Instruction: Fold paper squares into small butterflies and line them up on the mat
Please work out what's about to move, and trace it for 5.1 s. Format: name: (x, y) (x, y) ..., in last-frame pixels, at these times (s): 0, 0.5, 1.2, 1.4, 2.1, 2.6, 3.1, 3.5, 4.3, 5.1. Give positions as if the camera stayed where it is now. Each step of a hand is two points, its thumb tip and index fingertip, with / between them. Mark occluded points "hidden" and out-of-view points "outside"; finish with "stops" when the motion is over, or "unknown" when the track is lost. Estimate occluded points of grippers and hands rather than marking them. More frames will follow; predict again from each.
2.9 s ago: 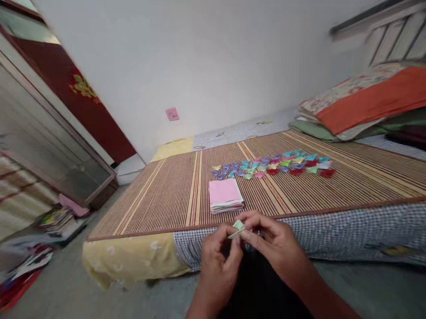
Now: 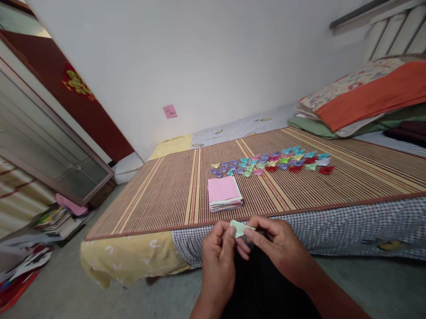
light green folded paper: (240, 229) (241, 227) (244, 226) (239, 223) (233, 196) (227, 165) (220, 169) (217, 167) (219, 166) (222, 168)
left hand: (235, 224)/(242, 240) (235, 224)/(242, 235) (238, 227)/(244, 246) (235, 224)/(242, 239) (231, 191)/(230, 200) (229, 164)/(228, 166) (222, 168)/(223, 164) (217, 171)/(219, 160) (219, 166)/(217, 162) (221, 169)/(222, 166)
right hand: (243, 229)/(249, 246) (242, 229)/(244, 241) (244, 228)/(247, 240) (248, 222)/(253, 240) (231, 188)/(235, 198) (229, 157)/(228, 161) (225, 160)/(225, 162) (219, 167)/(217, 164) (224, 166)/(222, 165) (226, 165)/(226, 165)

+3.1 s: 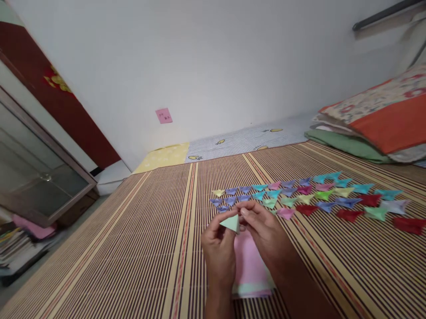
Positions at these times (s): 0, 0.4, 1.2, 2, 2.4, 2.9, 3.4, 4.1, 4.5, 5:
light green folded paper: (232, 223) (227, 221) (231, 219) (236, 220) (237, 220) (237, 223) (239, 227) (241, 227) stops
left hand: (236, 221)/(237, 212) (225, 224)/(231, 206) (231, 217)/(227, 208) (233, 222)/(237, 217) (230, 214)/(231, 212) (234, 216)/(233, 215) (235, 216)/(237, 216) (237, 219)/(239, 215) (239, 216)/(242, 218) (242, 218)/(245, 222)
right hand: (242, 208)/(240, 208) (232, 223)/(229, 219) (241, 219)/(237, 218) (242, 214)/(242, 214) (242, 214)/(240, 214) (241, 216)/(238, 217) (240, 218)/(240, 223) (240, 216)/(240, 220) (241, 215)/(241, 221) (243, 218)/(237, 214)

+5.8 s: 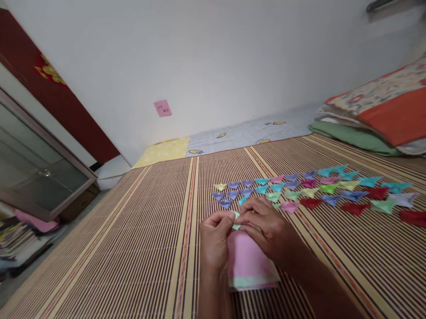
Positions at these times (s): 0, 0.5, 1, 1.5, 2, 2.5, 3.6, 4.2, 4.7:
light green folded paper: (236, 221) (237, 220) (237, 220) (238, 218) (239, 213) (240, 214) (239, 211) (241, 220) (238, 212)
left hand: (237, 213)/(236, 218) (237, 214)/(238, 220) (237, 214)/(239, 220) (241, 216)/(243, 219) (238, 209)/(241, 214) (238, 209)/(243, 215) (239, 209)/(240, 217) (246, 217)/(243, 226) (245, 212)/(240, 213)
right hand: (241, 219)/(237, 226) (241, 219)/(241, 228) (243, 220)/(243, 226) (243, 218)/(245, 225) (241, 213)/(246, 220) (242, 213)/(243, 223) (245, 209)/(249, 222) (242, 217)/(241, 216) (241, 215)/(244, 215)

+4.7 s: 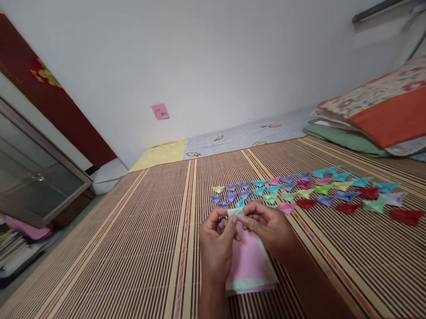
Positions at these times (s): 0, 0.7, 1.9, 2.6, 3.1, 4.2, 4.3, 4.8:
left hand: (243, 214)/(237, 215) (238, 216)/(230, 210) (231, 209)/(237, 211) (239, 211)/(244, 207) (237, 210)/(245, 209) (243, 210)/(247, 203) (245, 209)/(247, 202) (241, 211)/(243, 223)
right hand: (239, 217)/(241, 217) (243, 214)/(243, 219) (237, 215)/(235, 218) (240, 214)/(243, 218) (242, 213)/(244, 219) (246, 212)/(249, 222) (248, 211)/(249, 220) (246, 210)/(246, 217)

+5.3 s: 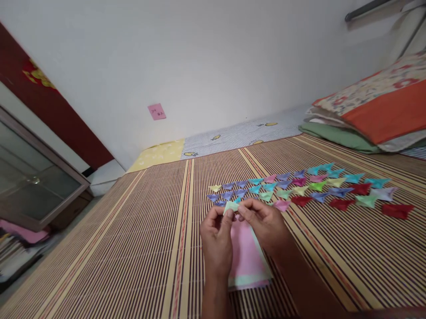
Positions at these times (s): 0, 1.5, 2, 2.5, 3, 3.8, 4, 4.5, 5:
light green folded paper: (232, 207) (234, 217) (234, 217) (236, 220) (240, 216) (243, 216) (243, 216) (243, 218) (238, 216)
left hand: (231, 208)/(235, 218) (233, 210)/(238, 214) (232, 209)/(235, 213) (242, 213)/(241, 219) (237, 209)/(237, 213) (243, 214)/(244, 215) (241, 214)/(245, 216) (233, 212)/(236, 217) (234, 213)/(233, 215)
right hand: (238, 206)/(236, 211) (241, 209)/(242, 220) (241, 214)/(242, 221) (242, 211)/(243, 222) (251, 207)/(250, 215) (250, 214)/(249, 221) (250, 213)/(248, 223) (253, 213)/(252, 223) (249, 213)/(247, 223)

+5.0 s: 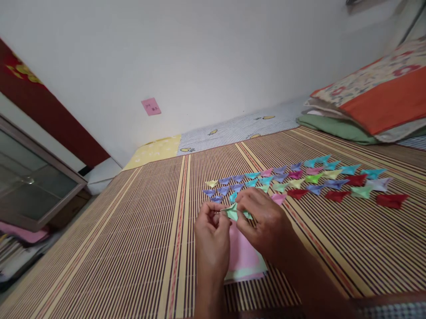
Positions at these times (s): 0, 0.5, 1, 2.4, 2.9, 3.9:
left hand: (228, 209)/(227, 211) (222, 205)/(226, 209) (237, 215)/(239, 214) (226, 210)/(232, 214) stops
right hand: (243, 208)/(241, 218) (242, 208)/(240, 218) (242, 211)/(241, 219) (243, 207)/(235, 208) (244, 207)/(236, 213) (245, 208)/(236, 212)

